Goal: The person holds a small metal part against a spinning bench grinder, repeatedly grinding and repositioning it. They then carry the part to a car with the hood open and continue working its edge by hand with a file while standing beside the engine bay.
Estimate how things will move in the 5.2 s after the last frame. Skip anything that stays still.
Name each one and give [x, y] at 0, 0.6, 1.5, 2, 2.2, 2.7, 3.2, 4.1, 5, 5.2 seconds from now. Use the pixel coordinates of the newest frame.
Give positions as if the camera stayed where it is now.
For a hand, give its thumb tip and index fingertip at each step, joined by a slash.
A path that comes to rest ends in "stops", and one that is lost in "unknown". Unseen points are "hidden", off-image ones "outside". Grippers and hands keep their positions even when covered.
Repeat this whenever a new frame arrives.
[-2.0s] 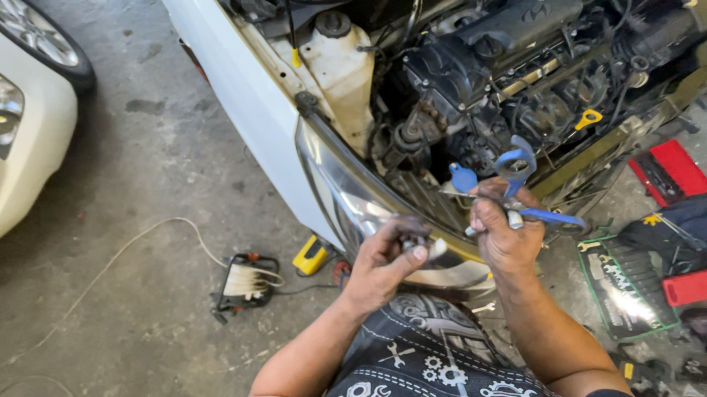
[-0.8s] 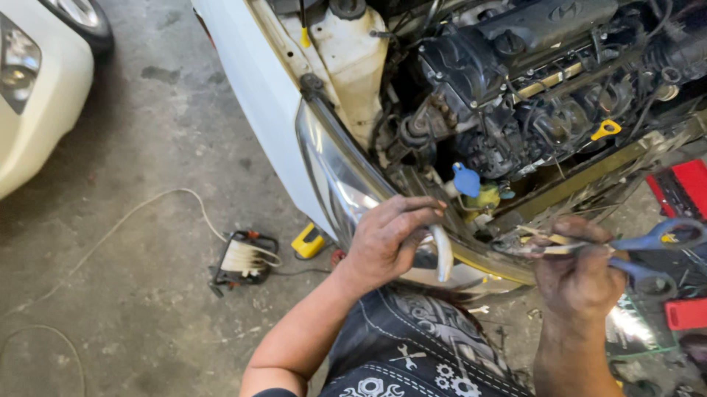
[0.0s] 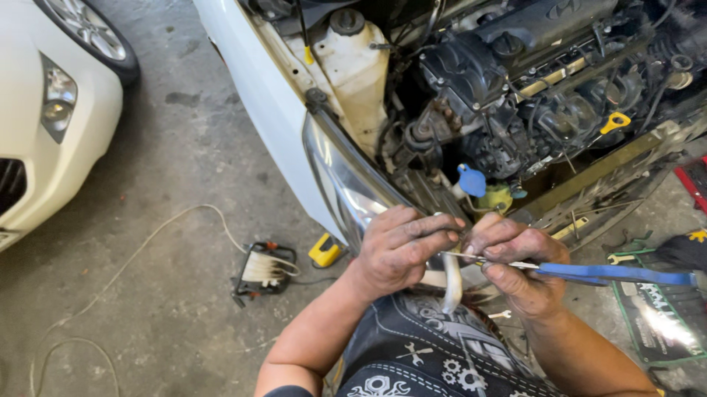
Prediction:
blue-handled scissors: [558, 270] [566, 286] [565, 332] [570, 287] [570, 286] [549, 301] [571, 287] [593, 300] [522, 200] [511, 207]
bent silver metal part: [453, 276] [454, 283] [454, 266] [449, 266] [446, 270] [429, 281] [425, 248] outside hidden hidden
left hand: [429, 247]/[452, 236] [444, 248]/[461, 243] [433, 239]/[459, 232] [425, 240]/[448, 230] [422, 241]/[444, 231] [425, 249]/[438, 240] [412, 221]/[430, 208] outside [408, 205]/[400, 175] [406, 209]/[406, 189]
right hand: [491, 271]/[495, 259] [497, 285]/[501, 272] [489, 303]/[500, 296] [514, 270]/[515, 255] [504, 274]/[500, 255] [482, 292]/[474, 276] [514, 284]/[503, 272] [584, 292]/[583, 280] [462, 198]/[477, 192] [452, 203]/[465, 197]

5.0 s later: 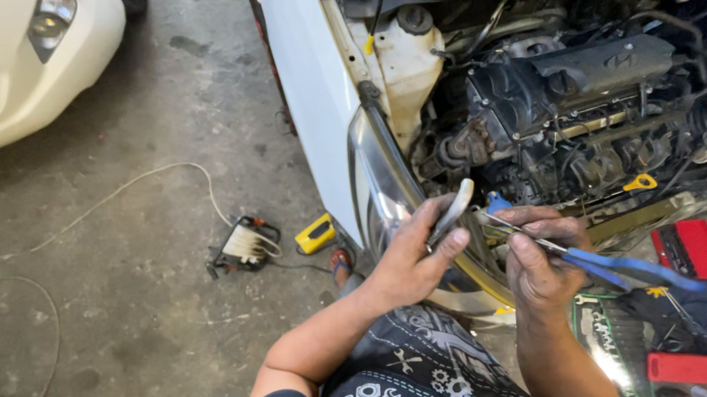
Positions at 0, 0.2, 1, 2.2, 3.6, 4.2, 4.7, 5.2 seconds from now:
blue-handled scissors: [580, 256] [574, 262] [556, 292] [587, 304] [564, 338] [562, 329] [561, 326] [554, 326]
bent silver metal part: [456, 207] [461, 214] [475, 238] [471, 261] [465, 251] [465, 247] stops
left hand: [467, 236]/[458, 201] [467, 241]/[463, 217] [478, 258]/[479, 230] [472, 284]/[478, 258] [466, 273]/[475, 251] [465, 267]/[471, 244] stops
right hand: [514, 238]/[531, 235] [510, 242]/[523, 239] [495, 264]/[511, 263] [509, 272]/[530, 269] [500, 292]/[522, 293] [495, 282]/[520, 282] [494, 276]/[522, 275] [492, 275]/[519, 278]

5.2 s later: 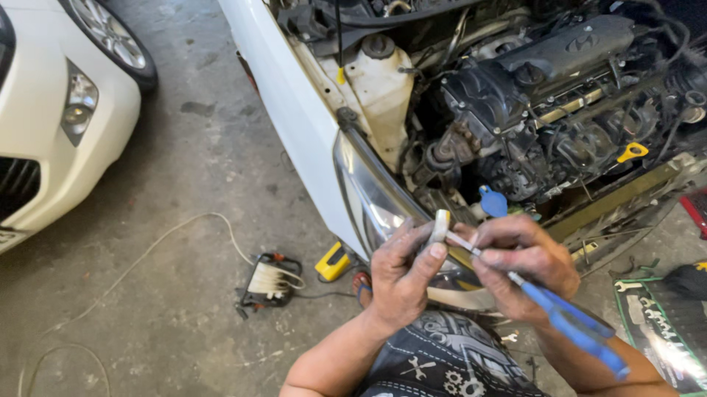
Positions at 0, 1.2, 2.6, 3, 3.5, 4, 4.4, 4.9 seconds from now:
blue-handled scissors: [532, 291] [536, 280] [522, 290] [511, 290] [505, 294] [518, 282] [534, 260] [548, 255]
bent silver metal part: [440, 229] [439, 226] [431, 223] [430, 222] [425, 222] [428, 229] [438, 237] [434, 238]
right hand: [470, 255]/[490, 251] [471, 254]/[490, 248] [462, 259]/[480, 251] [461, 259]/[475, 252] [457, 264]/[471, 258] [466, 252]/[482, 244] [469, 246]/[485, 240] [479, 239]/[494, 235]

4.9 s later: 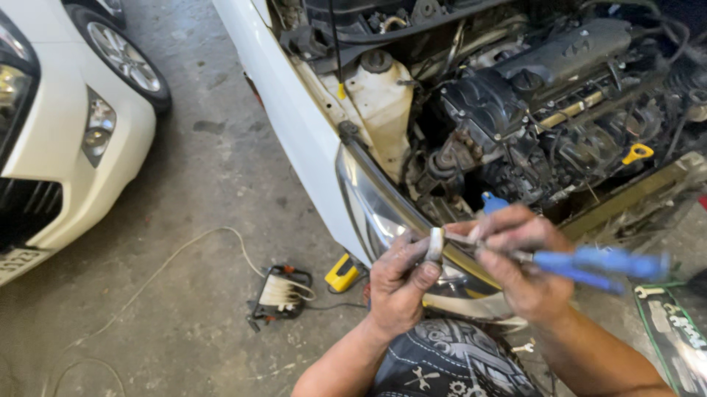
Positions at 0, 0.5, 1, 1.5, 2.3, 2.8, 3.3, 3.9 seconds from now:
blue-handled scissors: [550, 259] [543, 239] [549, 270] [553, 272] [566, 244] [551, 251] [556, 272] [531, 295]
bent silver metal part: [435, 245] [448, 256] [458, 253] [461, 257] [473, 279] [467, 266] [462, 243] [464, 231]
left hand: [440, 269]/[440, 241] [450, 280]/[452, 254] [463, 279]/[466, 253] [462, 284]/[467, 260] [471, 300]/[477, 272] [470, 289]/[473, 266] [464, 265]/[469, 244] [467, 252]/[468, 236]
right hand: [480, 245]/[495, 241] [496, 244]/[508, 240] [495, 258]/[511, 254] [500, 251]/[510, 248] [506, 243]/[518, 240] [510, 249]/[517, 239] [514, 266]/[525, 254] [484, 278]/[509, 267]

